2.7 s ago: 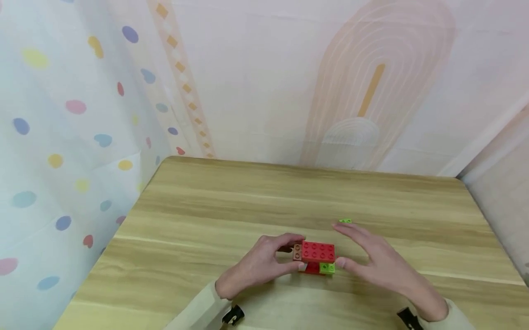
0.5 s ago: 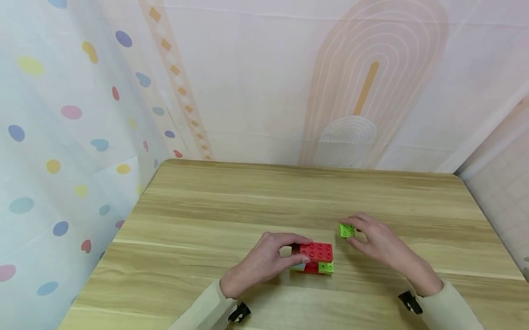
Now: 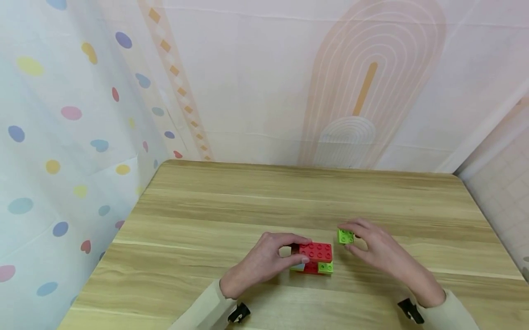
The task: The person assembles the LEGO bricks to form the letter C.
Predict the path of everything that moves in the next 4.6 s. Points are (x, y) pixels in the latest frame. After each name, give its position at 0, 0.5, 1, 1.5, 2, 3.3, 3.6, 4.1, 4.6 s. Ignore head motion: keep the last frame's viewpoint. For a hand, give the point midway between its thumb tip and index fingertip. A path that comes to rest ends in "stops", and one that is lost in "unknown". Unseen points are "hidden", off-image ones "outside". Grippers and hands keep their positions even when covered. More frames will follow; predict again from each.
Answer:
lime green square brick: (345, 237) (344, 241) (340, 247) (336, 252) stops
right hand: (328, 235) (327, 240) (322, 245) (319, 251) (314, 257) (313, 253) (313, 247) stops

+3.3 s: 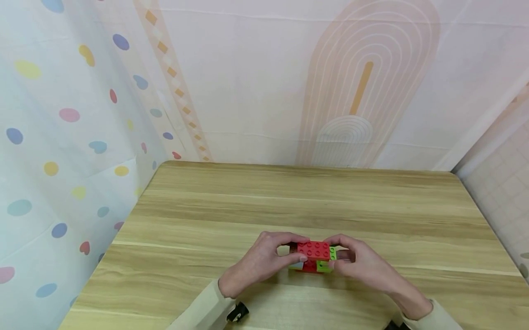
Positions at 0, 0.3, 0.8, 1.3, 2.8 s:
orange square brick: (293, 249) (293, 249) (293, 249) (293, 252) (291, 237)
red rectangular brick: (314, 250) (314, 250) (314, 250) (313, 250) (306, 228)
lime green square brick: (332, 254) (332, 255) (332, 253) (332, 252) (319, 238)
left hand: (296, 248) (296, 248) (296, 250) (295, 251) (279, 231)
right hand: (311, 252) (311, 246) (310, 245) (313, 247) (309, 237)

